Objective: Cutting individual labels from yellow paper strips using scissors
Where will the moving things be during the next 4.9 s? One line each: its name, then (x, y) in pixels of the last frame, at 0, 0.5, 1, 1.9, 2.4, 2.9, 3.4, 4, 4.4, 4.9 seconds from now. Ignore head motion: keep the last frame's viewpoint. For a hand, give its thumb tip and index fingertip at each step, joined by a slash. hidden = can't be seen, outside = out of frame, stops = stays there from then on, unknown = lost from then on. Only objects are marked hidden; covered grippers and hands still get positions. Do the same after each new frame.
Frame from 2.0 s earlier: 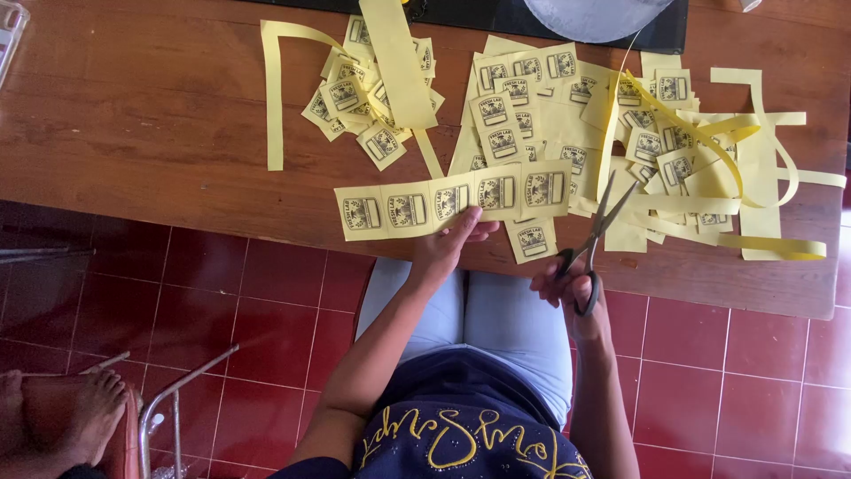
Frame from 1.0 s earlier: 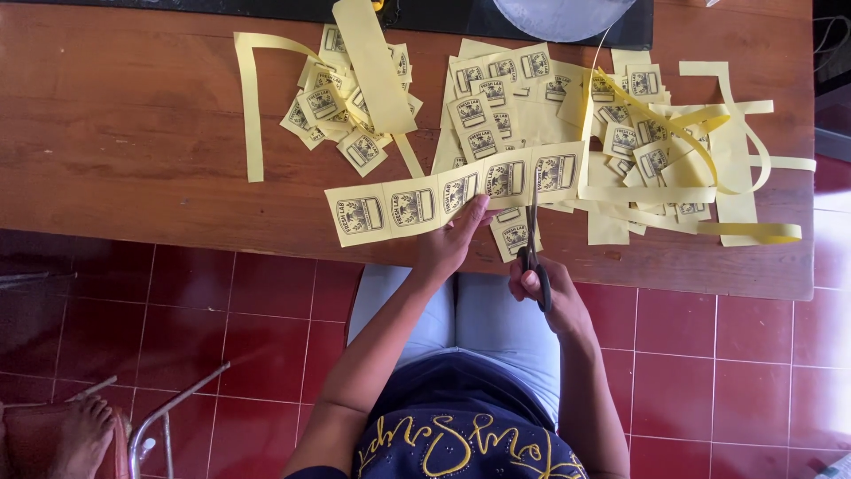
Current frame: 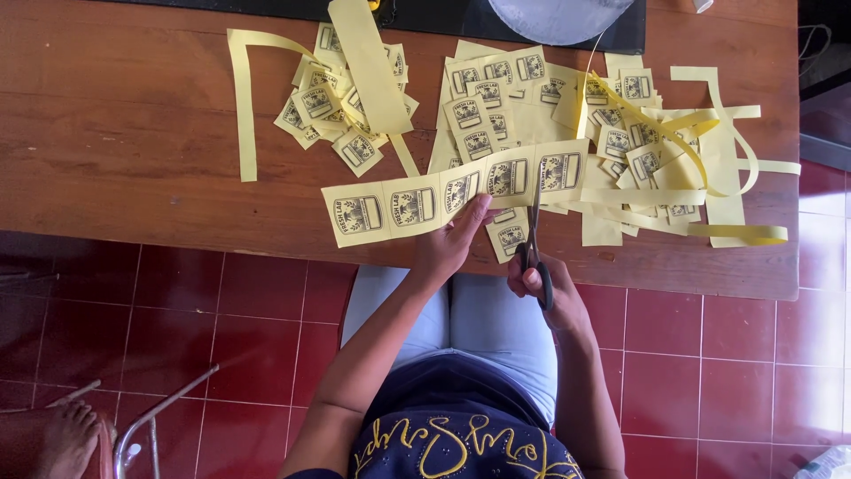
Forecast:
black-handled scissors: (532, 246) (531, 244) (530, 243) (533, 238) (536, 229) (542, 227) (543, 227) (544, 224) (544, 222) (547, 211)
yellow strip of printed labels: (457, 193) (457, 191) (456, 191) (462, 195) (460, 192) (467, 198) (470, 201) (474, 204) (475, 203) (480, 194)
left hand: (492, 202)/(486, 183) (489, 200)/(486, 181) (490, 203)/(487, 185) (491, 208)/(496, 209) (493, 202)/(498, 207) (495, 193)/(496, 207) (501, 194)/(502, 208) (498, 200)/(497, 205) (501, 199)/(502, 200) (510, 188)/(508, 201)
right hand: (523, 269)/(507, 279) (521, 266)/(504, 276) (519, 265)/(505, 273) (520, 262)/(511, 278) (523, 258)/(513, 267) (529, 259)/(503, 255) (534, 261)/(505, 250) (533, 258)/(505, 254) (532, 250)/(509, 254) (534, 234)/(513, 244)

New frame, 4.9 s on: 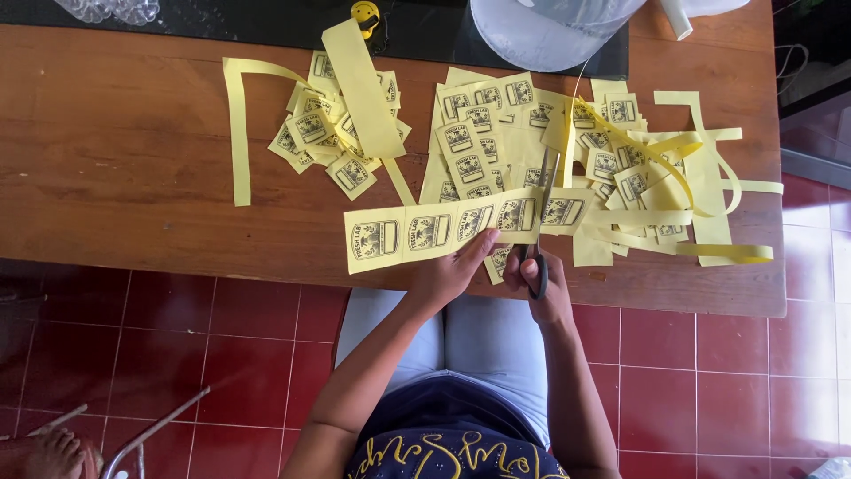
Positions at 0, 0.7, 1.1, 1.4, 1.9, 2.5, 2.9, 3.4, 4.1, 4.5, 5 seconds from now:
black-handled scissors: (537, 236) (549, 190) (561, 176) (598, 179) (561, 249) (532, 260) stops
yellow strip of printed labels: (471, 224) (488, 169) (471, 169) (485, 181) (468, 188) (487, 205) stops
left hand: (500, 218)/(498, 229) (511, 167)/(506, 182) (510, 186)/(500, 209) (498, 190)/(491, 234) (484, 185)/(489, 212) (508, 210)/(506, 218) (509, 206)/(505, 228) (508, 208)/(507, 225) (505, 211)/(503, 213) (500, 220)/(497, 203) (502, 220)/(495, 193)
right hand: (525, 259)/(505, 268) (543, 197)/(522, 218) (531, 190)/(525, 207) (533, 192)/(553, 199) (545, 277)/(527, 274) (518, 295)/(501, 293) (522, 289)/(504, 291) stops

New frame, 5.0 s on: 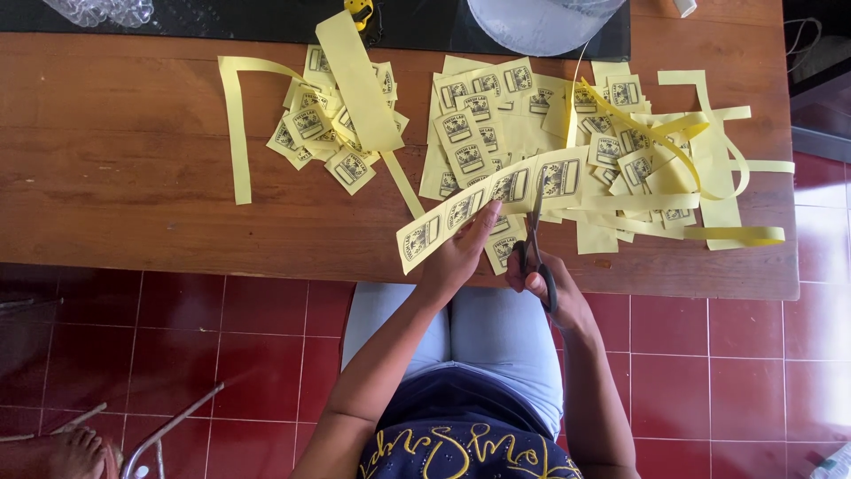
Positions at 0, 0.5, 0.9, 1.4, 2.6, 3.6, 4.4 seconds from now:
black-handled scissors: (533, 242) (533, 242) (533, 241) (533, 240) (536, 228) (544, 225) (544, 219)
left hand: (501, 208)/(493, 181) (502, 202)/(491, 181) (501, 206)/(494, 185) (499, 198)/(498, 192) (506, 209)/(507, 223) (517, 206)/(505, 237) (520, 211)/(500, 252)
right hand: (525, 277)/(505, 281) (524, 276)/(506, 281) (523, 275)/(506, 278) (519, 272)/(513, 281) (520, 262)/(506, 269) (533, 260)/(505, 251) (535, 260)/(509, 249)

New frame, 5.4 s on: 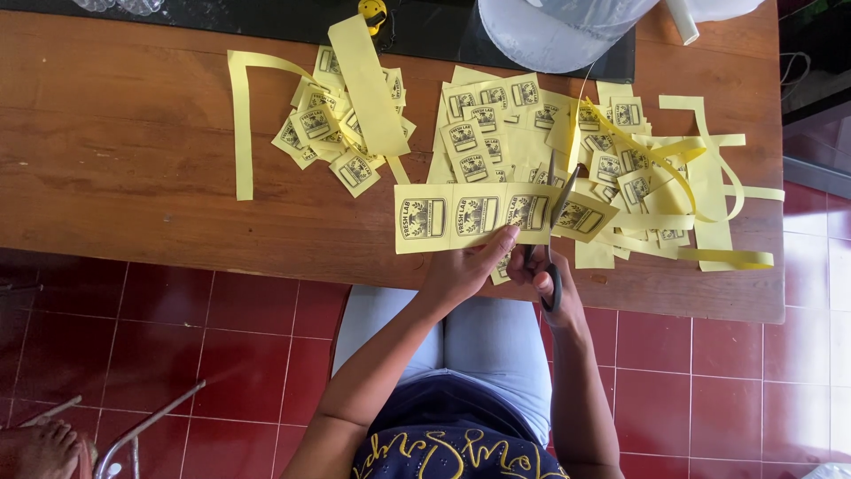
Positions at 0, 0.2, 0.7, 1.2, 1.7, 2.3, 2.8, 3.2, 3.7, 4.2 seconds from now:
black-handled scissors: (548, 237) (547, 236) (548, 232) (548, 230) (548, 227) (531, 176) (576, 161) (604, 176) (580, 209) (529, 282)
yellow strip of printed labels: (501, 214) (499, 213) (500, 216) (499, 214) (501, 212) (486, 159) (478, 181) (505, 196) (491, 230) (476, 185)
left hand: (523, 232)/(506, 267) (520, 225)/(502, 259) (529, 234)/(512, 264) (521, 221)/(501, 259) (519, 220)/(500, 256) (509, 172)/(504, 183) (516, 191)/(499, 212) (479, 209)/(477, 216) (475, 236)/(472, 238) (453, 203)/(456, 204)
right hand: (540, 276)/(511, 262) (537, 277)/(513, 265) (533, 271)/(510, 261) (530, 268)/(512, 266) (530, 259)/(513, 264) (528, 183)/(514, 211) (524, 184)/(537, 190) (542, 207)/(568, 214) (530, 244)/(545, 233) (508, 323)/(506, 311)

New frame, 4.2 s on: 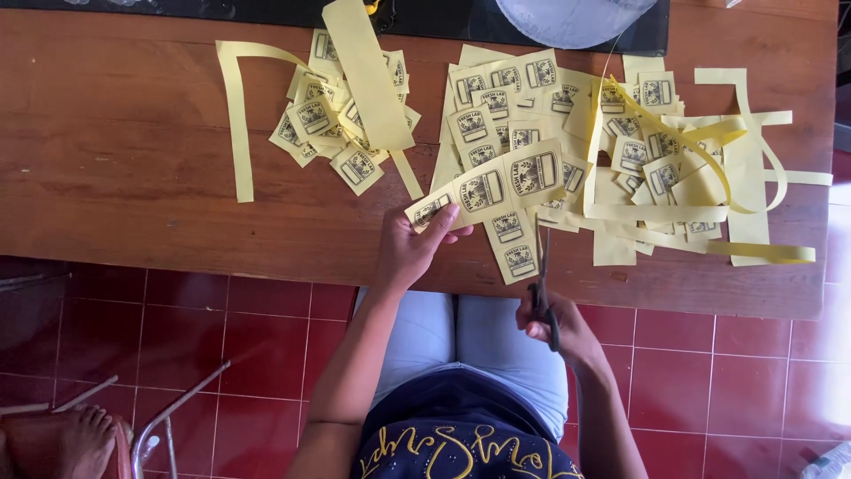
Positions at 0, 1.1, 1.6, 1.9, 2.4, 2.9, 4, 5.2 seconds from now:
black-handled scissors: (543, 286) (544, 253) (544, 251) (544, 250) (544, 247) (548, 248) (548, 245) (551, 241)
yellow strip of printed labels: (484, 189) (513, 199) (512, 199) (510, 198) (507, 198) (513, 205) (516, 213) (519, 220)
left hand: (459, 210)/(462, 209) (475, 220)/(489, 202) (476, 221)/(489, 201) (480, 208)/(480, 230) (488, 216)/(477, 244) (488, 226)/(488, 248) (492, 233)/(482, 260) (488, 237)/(481, 258)
right hand: (519, 331)/(518, 314) (539, 296)/(518, 292) (540, 297)/(518, 293) (537, 297)/(524, 296) (540, 288)/(532, 294) (541, 291)/(532, 296) (538, 286)/(524, 288) (536, 277)/(526, 285)

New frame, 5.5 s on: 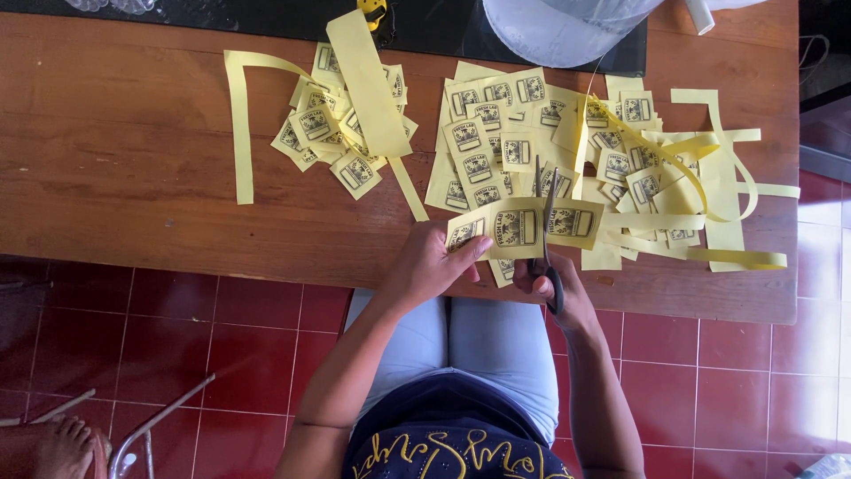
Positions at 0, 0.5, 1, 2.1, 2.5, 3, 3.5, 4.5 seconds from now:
black-handled scissors: (544, 243) (544, 235) (543, 195) (500, 300) (496, 292) (525, 300) (521, 284) (528, 281)
yellow strip of printed labels: (517, 226) (513, 222) (516, 189) (477, 179) (500, 190) (499, 190) (517, 215) (505, 210)
left hand: (487, 242)/(478, 263) (485, 240)/(476, 263) (493, 202)/(488, 215) (452, 199)/(461, 203) (467, 212)/(467, 230) (466, 211)/(471, 222) (483, 237)/(492, 222) (476, 248)/(483, 211)
right hand: (532, 283)/(513, 276) (529, 270)/(525, 289) (532, 217)/(514, 236) (494, 331)/(479, 322) (505, 324)/(487, 322) (523, 335)/(507, 326) (508, 322)/(505, 310) (518, 317)/(509, 307)

